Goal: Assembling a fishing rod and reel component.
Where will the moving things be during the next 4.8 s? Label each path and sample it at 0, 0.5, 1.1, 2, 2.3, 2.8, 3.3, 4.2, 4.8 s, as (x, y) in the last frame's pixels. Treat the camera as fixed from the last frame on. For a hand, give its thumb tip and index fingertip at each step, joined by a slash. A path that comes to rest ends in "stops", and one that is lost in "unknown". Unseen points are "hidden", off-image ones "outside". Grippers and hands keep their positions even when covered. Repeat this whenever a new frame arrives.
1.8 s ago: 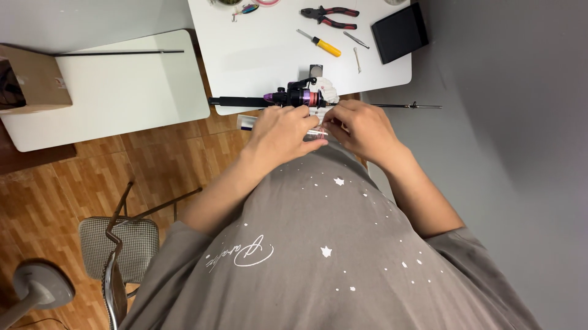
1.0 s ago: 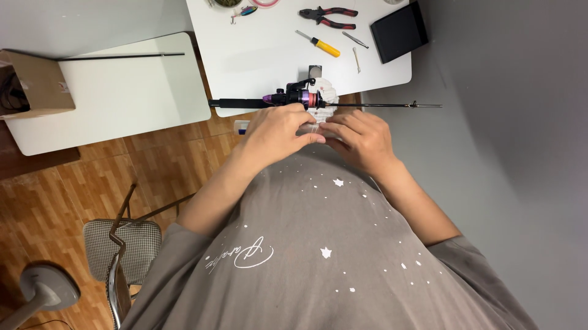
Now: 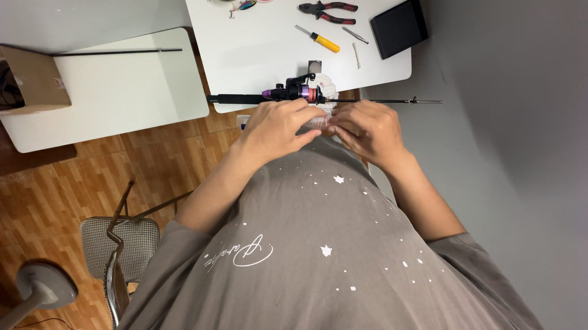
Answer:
clear plastic tube with blue label: (314, 124) (316, 130) (316, 128) (318, 133) (318, 133) (317, 132) (322, 130) (329, 130) (331, 131)
left hand: (318, 134)/(321, 115) (316, 141)/(320, 121) (322, 142)/(322, 113) (317, 147)/(315, 124) (318, 140)/(310, 130) (313, 140)/(309, 125) (316, 140)/(313, 117) (320, 137)/(319, 124) (325, 137)/(325, 117)
right hand: (332, 128)/(335, 121) (342, 122)/(344, 118) (329, 138)/(335, 119) (333, 142)/(339, 125) (331, 148)/(342, 123) (334, 142)/(340, 126) (337, 139)/(342, 122) (347, 146)/(351, 122) (348, 145)/(352, 124)

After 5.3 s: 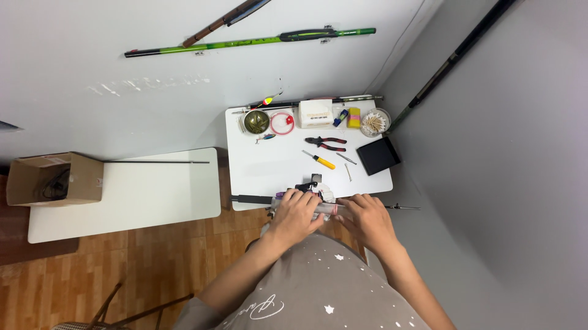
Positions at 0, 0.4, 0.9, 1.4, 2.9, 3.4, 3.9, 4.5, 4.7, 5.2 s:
left hand: (322, 215)/(317, 202) (325, 218)/(317, 204) (326, 226)/(317, 204) (313, 217)/(318, 203) (315, 215)/(321, 203) (319, 220)/(324, 204) (310, 213)/(315, 206) (311, 216)/(315, 202) (311, 215)/(314, 203) (318, 218)/(317, 203)

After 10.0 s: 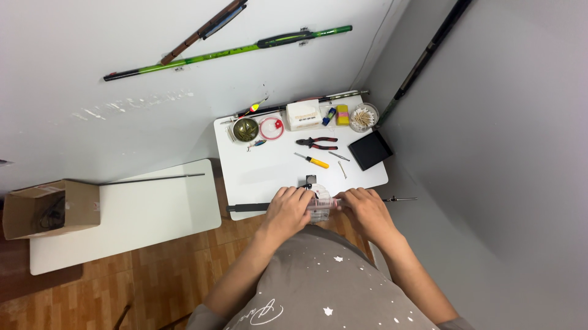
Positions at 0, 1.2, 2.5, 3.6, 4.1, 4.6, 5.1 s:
clear plastic tube with blue label: (322, 204) (320, 195) (315, 197) (314, 200) (312, 200) (313, 196) (316, 186)
left hand: (306, 210)/(310, 195) (309, 200)/(312, 188) (302, 203)/(306, 190) (305, 200)/(305, 195) (302, 197)/(307, 195) stops
right hand: (341, 210)/(339, 199) (335, 203)/(335, 190) (334, 200)/(334, 192) (336, 206)/(336, 191) (334, 206)/(334, 192) (330, 205)/(331, 191) (331, 199)/(336, 189)

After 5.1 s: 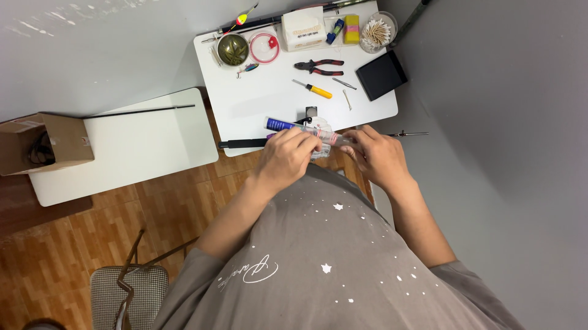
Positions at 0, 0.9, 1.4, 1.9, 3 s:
clear plastic tube with blue label: (323, 136) (317, 139) (314, 143) (312, 145) (310, 113)
left hand: (311, 145)/(315, 147) (306, 141)/(305, 132) (297, 152)/(304, 136) (303, 155)/(308, 138) (289, 135)/(284, 122)
right hand: (340, 150)/(347, 138) (336, 159)/(342, 136) (331, 161)/(334, 133) (320, 148)/(320, 142) (333, 178)/(331, 174)

